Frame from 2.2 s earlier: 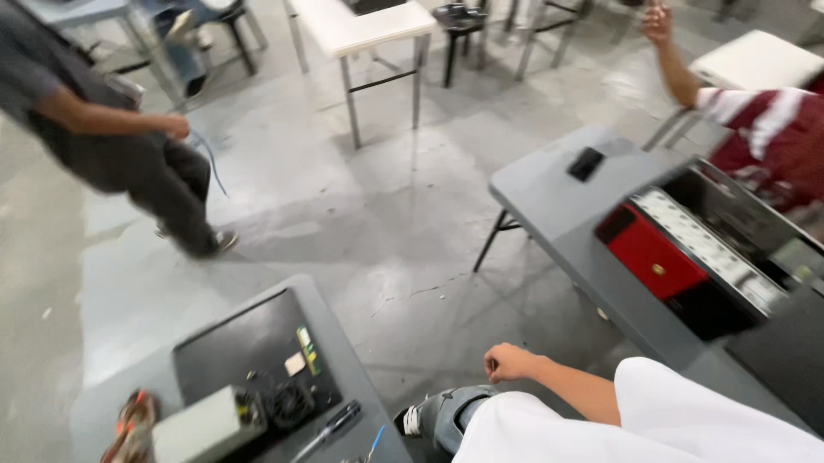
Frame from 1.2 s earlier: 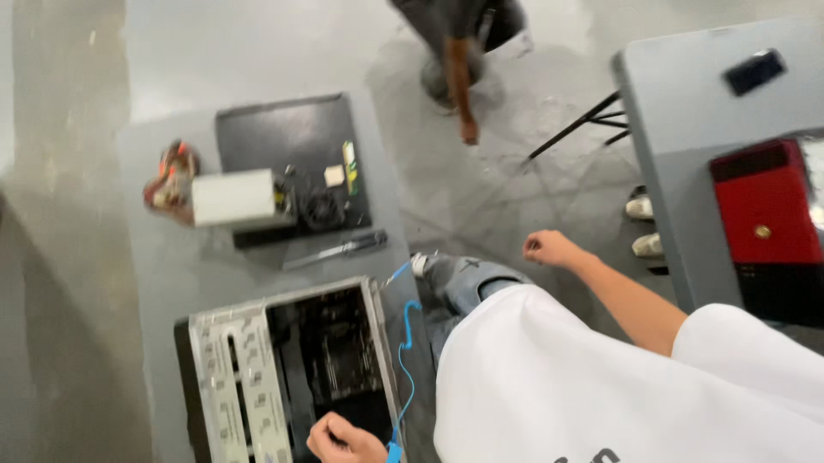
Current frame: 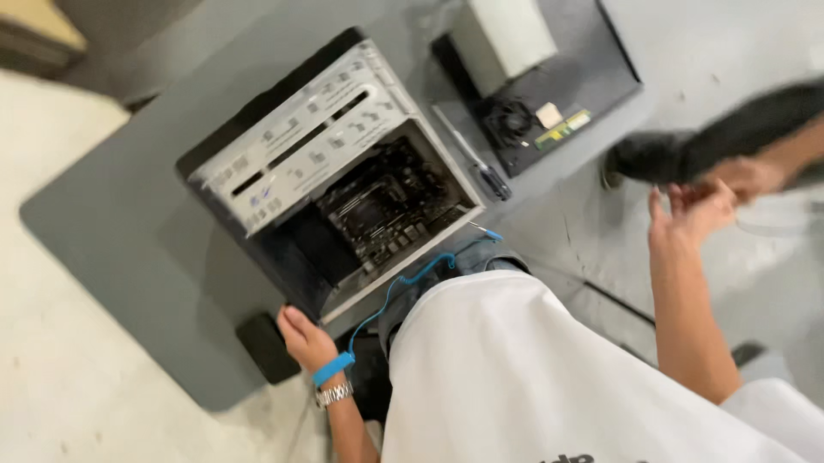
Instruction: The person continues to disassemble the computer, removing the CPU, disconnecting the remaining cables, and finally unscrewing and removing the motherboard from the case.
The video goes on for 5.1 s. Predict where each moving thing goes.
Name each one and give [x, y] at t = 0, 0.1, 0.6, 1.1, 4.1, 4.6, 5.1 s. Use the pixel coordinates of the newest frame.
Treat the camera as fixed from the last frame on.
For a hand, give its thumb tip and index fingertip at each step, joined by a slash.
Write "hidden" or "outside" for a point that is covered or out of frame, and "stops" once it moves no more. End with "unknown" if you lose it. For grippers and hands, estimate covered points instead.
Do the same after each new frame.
coin cell battery: hidden hidden hidden [551, 151] [534, 151] stops
open computer case: [332, 180] [332, 180] [332, 180] [332, 180] [355, 202] [356, 200] [357, 209]
left hand: [292, 319]/[288, 313] [293, 309]/[288, 301] [293, 309]/[294, 298] [290, 308]/[294, 301] [295, 280]/[271, 271] [289, 284]/[269, 270] [288, 285]/[268, 271]
right hand: [714, 188]/[707, 199] [739, 202]/[713, 202] [712, 210]/[709, 225] [551, 159]/[545, 147] unknown

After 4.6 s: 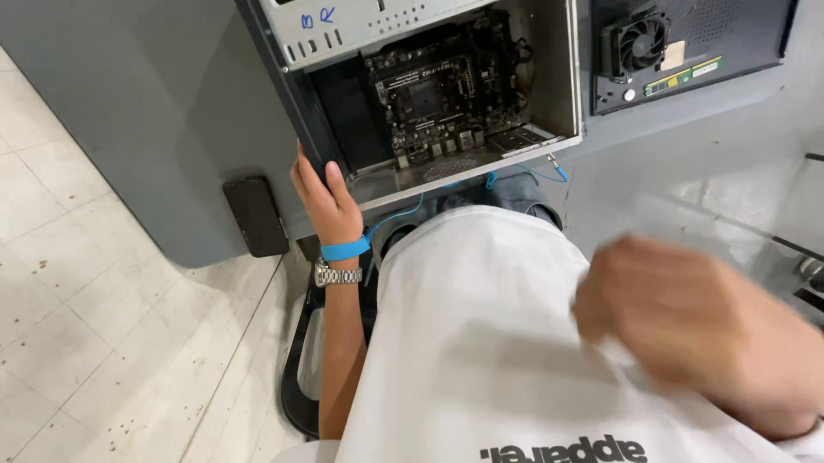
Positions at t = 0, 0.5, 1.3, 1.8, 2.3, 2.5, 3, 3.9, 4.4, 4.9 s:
open computer case: [431, 90] [432, 102] [433, 100] [437, 100] [437, 102] [438, 102] [437, 101] [439, 87] [442, 86] [449, 86]
black internal case cables: [520, 71] [520, 71] [525, 57] [524, 55] [526, 57] [525, 56] [521, 58] [537, 53] stops
left hand: [331, 173]/[304, 148] [330, 174]/[304, 149] [328, 174]/[301, 150] [327, 175]/[301, 151] [327, 177]/[303, 153] [329, 175]/[302, 152] [329, 176]/[303, 152] [326, 175]/[299, 150] [325, 164]/[296, 141] [327, 141]/[289, 123]
right hand: [624, 299]/[609, 303] [535, 119]/[529, 138] [541, 122]/[528, 113] [525, 127]/[531, 122] [528, 123]/[527, 125] [533, 128]/[535, 126] [546, 103]/[540, 106] [518, 127]/[536, 109] [512, 131]/[528, 121] [516, 126]/[532, 109]

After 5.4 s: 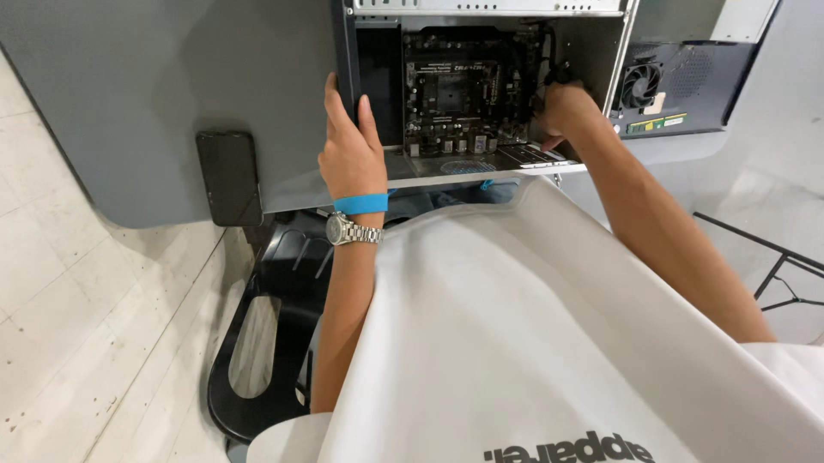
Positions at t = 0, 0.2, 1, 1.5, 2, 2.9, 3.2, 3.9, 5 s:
right hand: [544, 141]/[555, 128] [551, 164]/[567, 126] [547, 151]/[550, 145] [539, 146]/[551, 154] [554, 132]/[547, 112] [555, 140]/[555, 115] [558, 116]/[554, 129] [538, 120]/[542, 113] [552, 128]/[545, 120]

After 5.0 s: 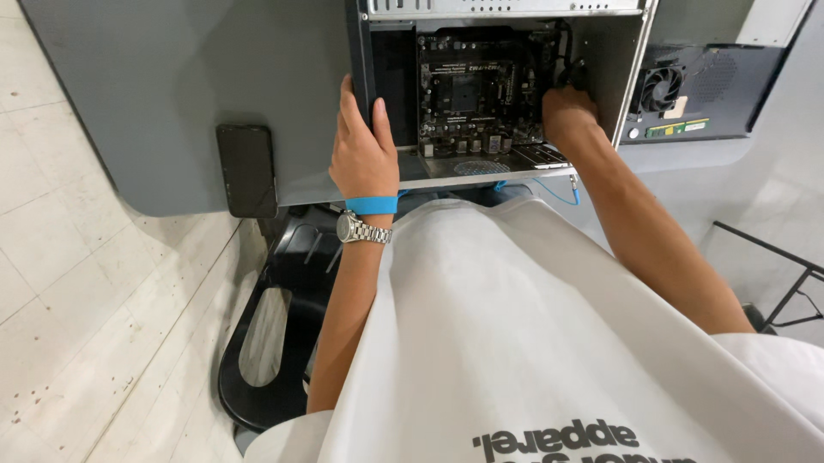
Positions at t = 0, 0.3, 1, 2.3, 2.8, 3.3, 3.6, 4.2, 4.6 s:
open computer case: [500, 85] [496, 83] [496, 71] [488, 69] stops
black internal case cables: [570, 73] [568, 71] [566, 69] [564, 73] [559, 74] [562, 73] [563, 60] [600, 66] [600, 66]
left hand: [379, 109]/[349, 85] [378, 108]/[348, 83] [375, 103]/[344, 82] [463, 85]/[514, 23] [458, 84]/[509, 23] [458, 82]/[507, 25] [462, 78]/[508, 22] [470, 113]/[507, 32] [468, 119]/[501, 37]
right hand: [567, 132]/[560, 123] [538, 130]/[554, 119] [535, 132]/[552, 124] [532, 132]/[542, 123] [533, 133]/[543, 126] [547, 135]/[548, 128] [550, 130]/[551, 126] [575, 171]/[561, 161] [637, 175]/[619, 167]

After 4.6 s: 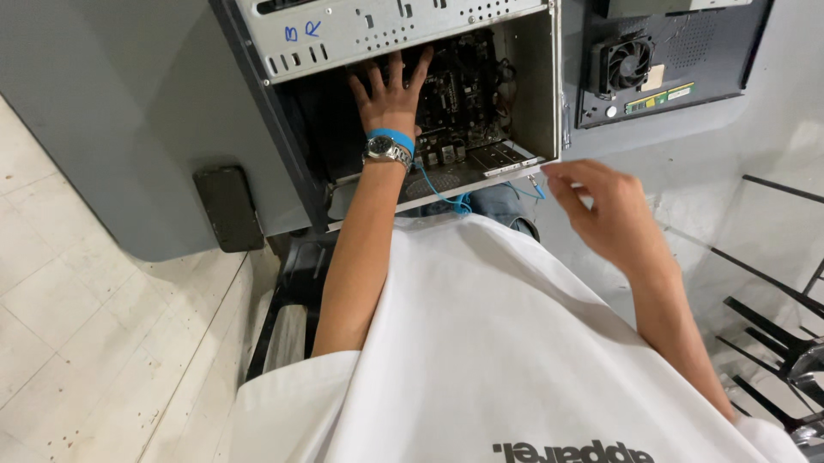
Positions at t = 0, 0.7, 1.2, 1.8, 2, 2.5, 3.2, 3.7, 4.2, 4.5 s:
black internal case cables: [505, 84] [500, 74] [506, 65] [502, 75] [502, 75] [511, 70] [508, 69] [507, 91] stops
left hand: [419, 136]/[430, 55] [413, 132]/[432, 52] [399, 119]/[433, 54] [421, 132]/[433, 52] [411, 130]/[433, 51] [405, 124]/[431, 51] [406, 112]/[434, 48] [424, 107]/[423, 41] [474, 132]/[479, 117] [506, 136]/[500, 123]
right hand: [556, 189]/[542, 180] [517, 123]/[505, 105] [508, 109]/[504, 113] [524, 117]/[513, 109] [536, 134]/[536, 155] [517, 140]/[518, 131] [529, 117]/[516, 125] [580, 184]/[567, 166] [552, 182]/[556, 163] [558, 182]/[557, 162]

